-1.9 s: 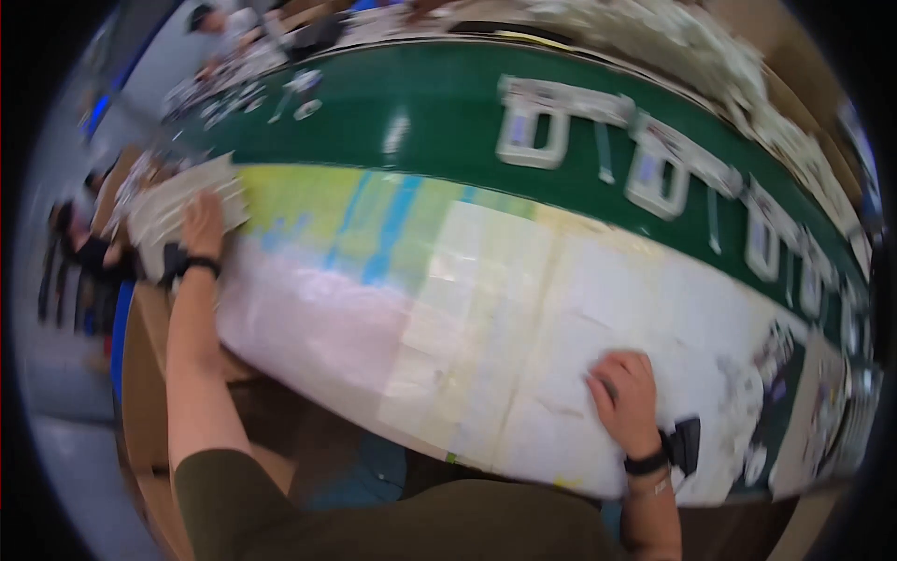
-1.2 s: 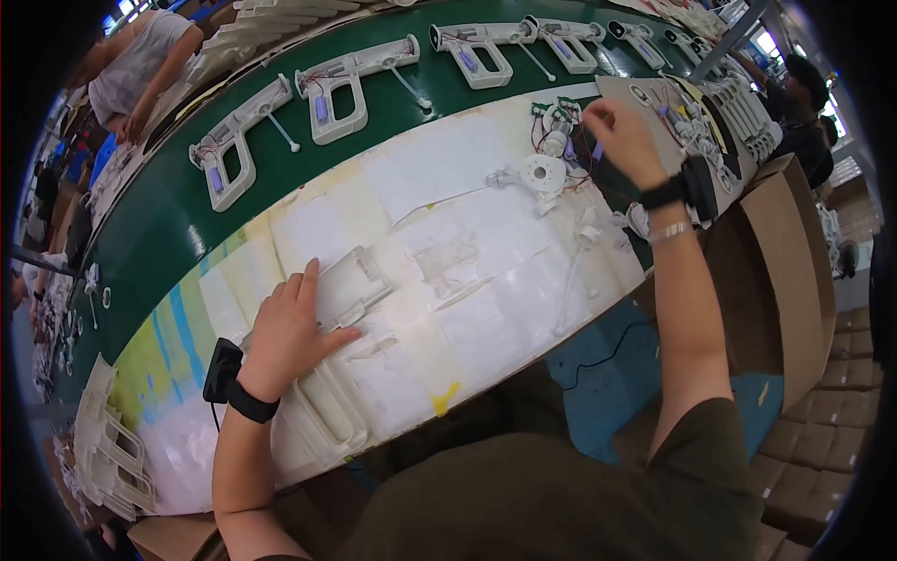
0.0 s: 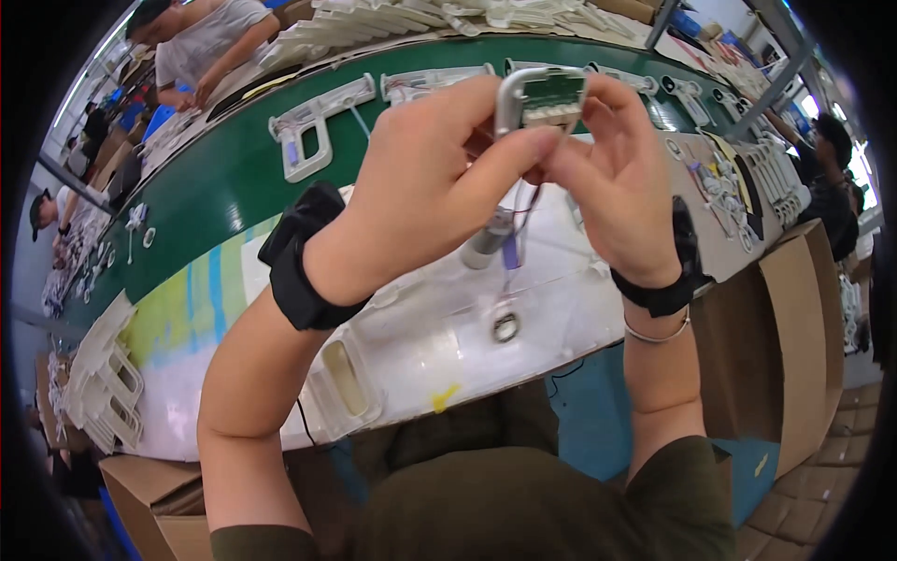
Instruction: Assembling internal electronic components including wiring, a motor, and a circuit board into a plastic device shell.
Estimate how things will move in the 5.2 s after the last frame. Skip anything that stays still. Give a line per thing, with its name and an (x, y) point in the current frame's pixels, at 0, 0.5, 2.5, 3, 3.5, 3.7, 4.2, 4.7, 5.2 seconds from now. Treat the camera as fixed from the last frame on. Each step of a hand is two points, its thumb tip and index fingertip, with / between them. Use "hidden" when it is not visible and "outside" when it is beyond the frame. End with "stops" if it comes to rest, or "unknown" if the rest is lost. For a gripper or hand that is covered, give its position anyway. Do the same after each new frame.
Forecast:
white plastic gun shell: (350, 339) (350, 339) (350, 339) (350, 339) (350, 339) (350, 339) (333, 322) (345, 317) (344, 318)
wired motor, battery and circuit board assembly: (489, 236) (378, 192) (381, 306) (340, 301) (342, 300) (344, 300) (347, 291) (337, 292) (318, 291)
left hand: (525, 140)/(525, 115) (323, 59)/(356, 62) (279, 328)/(254, 279) (283, 345)/(260, 325) (278, 331)/(258, 310) (283, 330)/(265, 305) (285, 332)/(269, 301) (324, 369)/(308, 339) (321, 364)/(309, 346)
right hand: (543, 156)/(558, 88) (472, 235)/(456, 228) (386, 349)/(378, 307) (358, 311)/(349, 290) (347, 313)/(351, 293) (355, 314)/(349, 287) (352, 304)/(349, 279) (327, 311)/(320, 316) (333, 310)/(327, 311)

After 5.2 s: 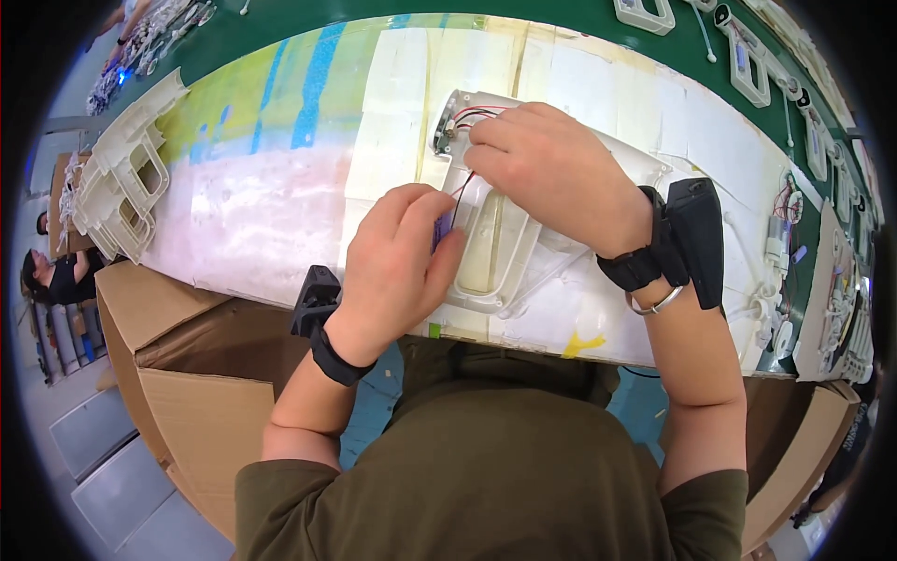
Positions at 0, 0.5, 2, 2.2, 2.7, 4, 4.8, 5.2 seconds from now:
white plastic gun shell: (505, 182) (505, 182) (544, 189) (536, 187) (536, 187) (531, 195) stops
wired motor, battery and circuit board assembly: (491, 135) (501, 140) (586, 163) (604, 161) (588, 163) (540, 163) (552, 164) (550, 160)
left hand: (449, 233)/(448, 205) (454, 226)/(457, 192) (650, 208)/(654, 189) (648, 195)/(647, 183) (637, 182)/(650, 161) (510, 208)/(516, 126) (587, 182)/(577, 177) (567, 186)/(584, 168)
right hand: (500, 169)/(492, 167) (501, 171)/(496, 171) (713, 144)/(716, 125) (699, 161)/(707, 155) (673, 179)/(697, 156) (644, 193)/(668, 198) (647, 212)/(640, 185) (626, 232)/(623, 200)

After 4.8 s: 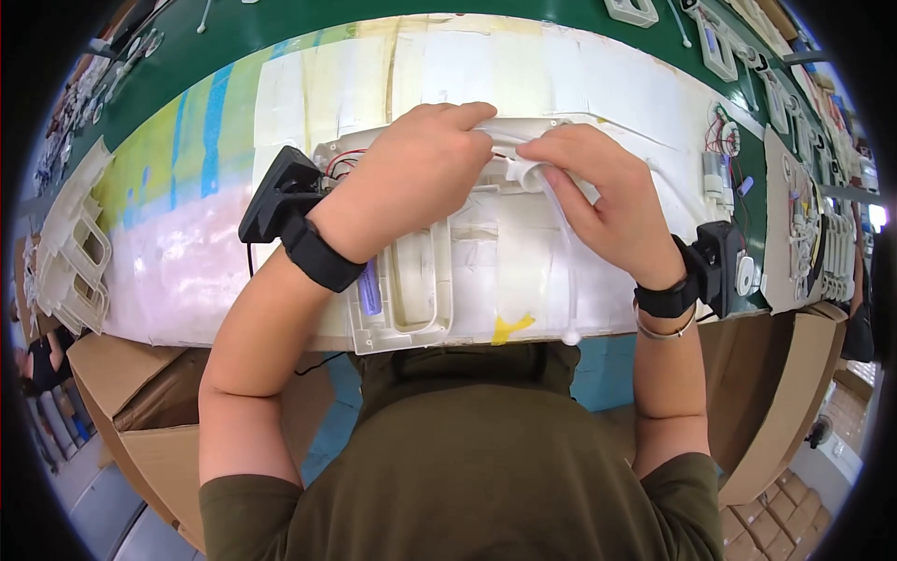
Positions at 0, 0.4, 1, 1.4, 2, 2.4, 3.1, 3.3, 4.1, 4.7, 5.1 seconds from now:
white plastic gun shell: (418, 196) (411, 195) (410, 207) (418, 208) (424, 200) outside outside stops
wired motor, battery and circuit board assembly: (421, 154) (417, 152) (421, 156) (442, 161) (455, 156) outside outside stops
white plastic gun shell: (84, 203) (84, 203) (84, 203) (84, 203) (84, 203) (84, 203) (84, 203) (86, 194) (108, 141) (421, 201) (398, 178)
left hand: (481, 161)/(470, 159) (456, 171)/(471, 148) (380, 191)/(376, 176) (414, 180)/(430, 108) (437, 185)/(457, 130) outside (119, 148)/(96, 116) (111, 218)/(89, 193) (108, 174)/(107, 159) outside outside
right hand: (548, 177)/(531, 151) (532, 204)/(518, 171) (463, 166)/(448, 134) (497, 198)/(505, 176) (499, 201)/(490, 184) (558, 166)/(564, 149) (566, 189)/(566, 179) (564, 184)/(565, 175) (537, 163)/(539, 158) (528, 181)/(534, 168) (461, 295)/(452, 263)

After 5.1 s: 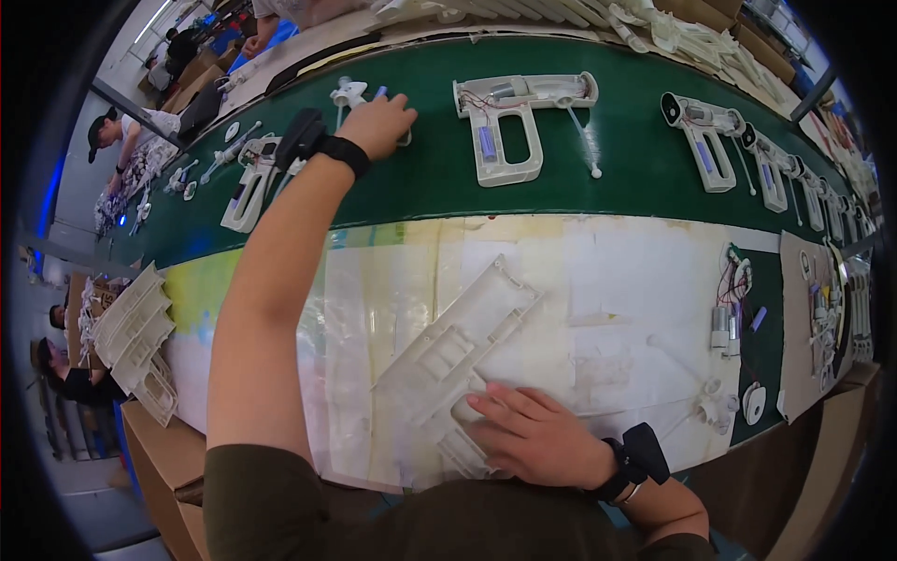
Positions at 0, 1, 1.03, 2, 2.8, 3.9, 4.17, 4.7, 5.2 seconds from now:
white plastic gun shell: (448, 362) (463, 416) (463, 416) (463, 416) (463, 416) (470, 372) (479, 366) (467, 383) (473, 362)
wired motor, battery and circuit board assembly: (362, 101) (552, 424) (548, 423) (567, 488) (497, 336) (499, 339) (501, 339) (468, 342) (463, 330)
left hand: (391, 131)/(404, 117) (560, 331)/(542, 289) (559, 324)/(541, 288) (409, 469)/(388, 431) (419, 324)/(409, 299) (421, 334)/(422, 298) (454, 401)/(449, 386) (437, 396)/(426, 365) (430, 393)/(429, 379)
right hand: (493, 456)/(488, 434) (563, 409)/(559, 345) (562, 402)/(558, 346) (559, 477)/(549, 449) (495, 345)/(520, 330) (510, 344)/(516, 332) (506, 340)/(515, 327) (457, 360)/(447, 353) (473, 346)/(463, 345)

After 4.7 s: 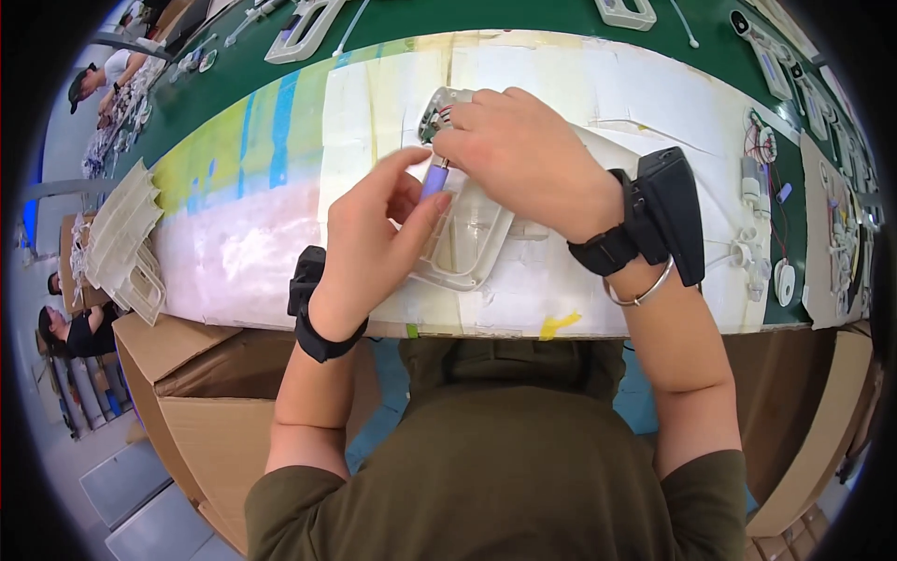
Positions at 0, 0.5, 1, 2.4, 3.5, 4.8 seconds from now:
white plastic gun shell: (484, 182) (487, 180) (487, 180) (487, 180) (487, 180) (506, 191)
wired motor, battery and circuit board assembly: (484, 137) (477, 135) (477, 138) (545, 169) (487, 136) (510, 162)
left hand: (447, 202)/(434, 165) (438, 209)/(437, 192) (438, 214)/(459, 172) (598, 169)/(586, 153) (497, 27)/(518, 46) (489, 213)/(495, 136)
right hand: (471, 157)/(459, 150) (488, 157)/(476, 158) (492, 161)/(487, 160) (630, 250)/(618, 228) (648, 176)/(658, 159) (634, 159)/(652, 158)

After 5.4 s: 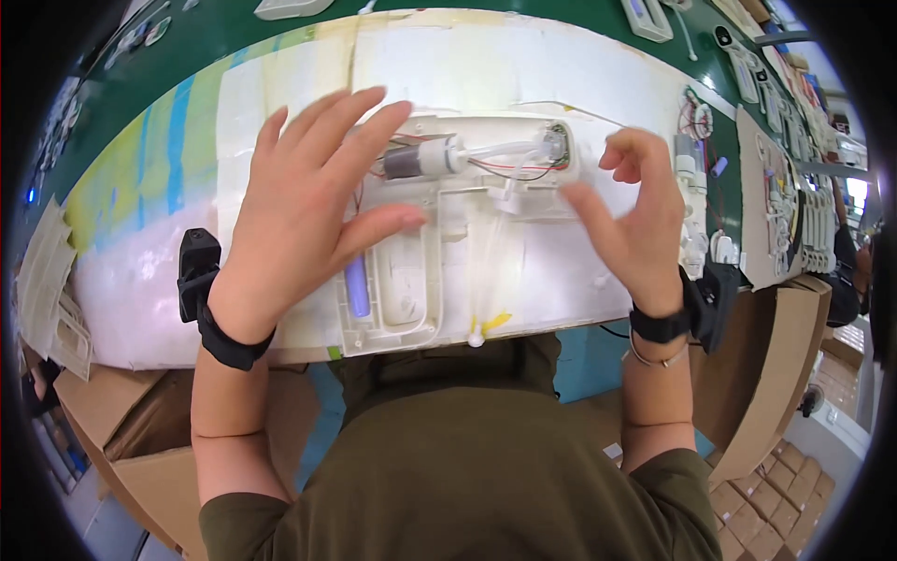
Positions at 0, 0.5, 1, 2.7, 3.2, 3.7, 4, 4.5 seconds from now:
white plastic gun shell: (413, 194) (409, 194) (411, 198) (424, 192) (388, 165) (114, 95) (118, 101) (119, 81)
wired motor, battery and circuit board assembly: (418, 158) (415, 156) (416, 156) (445, 144) (416, 126) (124, 77) (126, 91) (125, 69)
left hand: (405, 210)/(403, 117) (467, 164)/(467, 163) (460, 163)/(467, 157) (441, 175)/(450, 92) (393, 273)/(347, 190) (118, 158)/(86, 156) (110, 150)/(85, 150) (105, 118)/(84, 124)
right hand: (566, 180)/(604, 146) (576, 157)/(552, 139) (525, 210)/(506, 171) (471, 182)/(487, 172) (463, 193)/(474, 182) (584, 159)/(585, 130) outside outside

